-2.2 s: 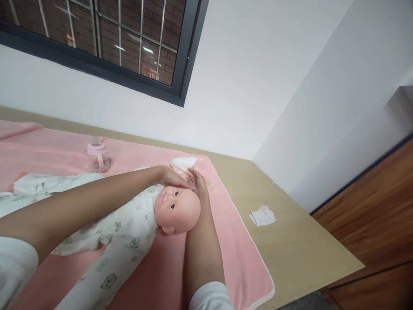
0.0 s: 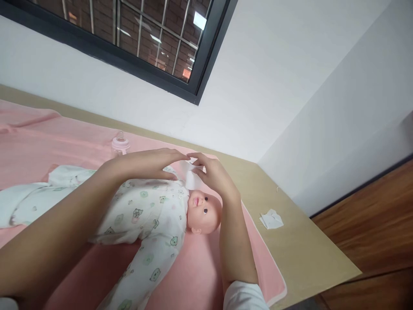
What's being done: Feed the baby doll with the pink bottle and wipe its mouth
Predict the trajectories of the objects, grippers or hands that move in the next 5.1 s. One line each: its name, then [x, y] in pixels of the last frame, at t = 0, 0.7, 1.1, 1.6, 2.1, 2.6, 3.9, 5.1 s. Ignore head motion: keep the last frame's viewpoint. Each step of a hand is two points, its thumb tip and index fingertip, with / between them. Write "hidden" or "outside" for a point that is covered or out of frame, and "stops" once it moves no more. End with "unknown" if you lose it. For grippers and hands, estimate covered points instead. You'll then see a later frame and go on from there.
white tissue: [190, 175] [186, 173] [182, 181] [188, 205] [190, 205] [189, 205] [188, 200] [191, 195]
left hand: [177, 176]/[189, 159] [187, 175]/[185, 173] [192, 176]/[183, 178] [190, 198]/[186, 202] [191, 201]/[184, 197] [191, 200]/[184, 199] [186, 192]/[183, 192] [190, 187]/[187, 192]
right hand: [199, 169]/[186, 154] [201, 163]/[194, 143] [198, 160]/[214, 124] [208, 170]/[205, 163] [205, 180]/[201, 178] stops

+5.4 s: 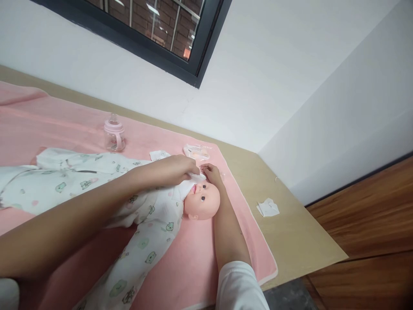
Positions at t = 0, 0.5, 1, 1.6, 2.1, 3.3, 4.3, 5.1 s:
left hand: [186, 175]/[189, 183] [179, 181]/[193, 193] unknown

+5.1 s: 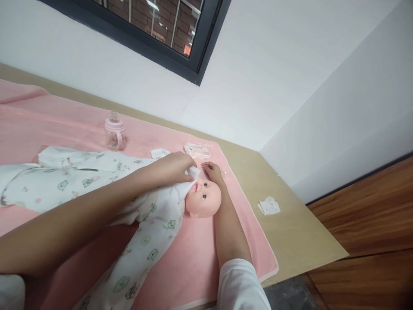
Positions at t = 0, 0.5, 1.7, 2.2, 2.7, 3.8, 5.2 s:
white tissue: [189, 179] [190, 179] [191, 189] [191, 185] [191, 180] [182, 157] [210, 164]
left hand: [187, 176]/[183, 174] [190, 175]/[184, 175] [192, 185]/[185, 178] [195, 180]/[188, 179] [191, 176]/[185, 176] [188, 148]/[184, 153] unknown
right hand: [206, 167]/[202, 165] [206, 167]/[201, 165] [205, 167]/[202, 165] [206, 167]/[201, 165] [205, 167]/[201, 165] [193, 149]/[185, 135] [217, 154]/[211, 152]

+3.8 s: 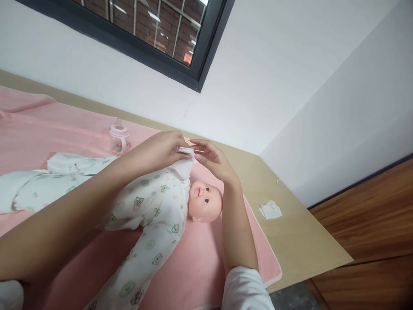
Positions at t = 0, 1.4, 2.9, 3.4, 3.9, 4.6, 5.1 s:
white tissue: [185, 162] [212, 169] [199, 153] stops
pink baby bottle: [119, 138] [119, 138] hidden [121, 137] [137, 114] [180, 152] [181, 155]
clear bottle cap: hidden [221, 177] [218, 177] [225, 177] [230, 158] [205, 145] [201, 146]
right hand: [196, 155]/[188, 141] [218, 158]/[212, 157] [220, 173]/[226, 167] [221, 180]/[228, 170] [224, 157]/[233, 151] [188, 159]/[208, 126] [190, 187]/[211, 121]

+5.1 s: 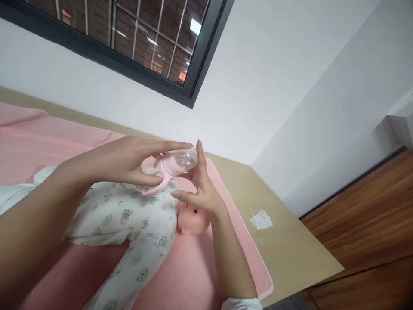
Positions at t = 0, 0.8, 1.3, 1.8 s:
pink baby bottle: [166, 167] [198, 162] [219, 177] [217, 178]
clear bottle cap: [187, 158] [216, 154] [225, 172] [223, 173]
left hand: [166, 175]/[184, 146] [175, 169]/[187, 134] outside outside/[205, 301]
right hand: [175, 196]/[196, 137] [182, 172]/[221, 140] [214, 178]/[228, 166] [215, 180]/[225, 168]

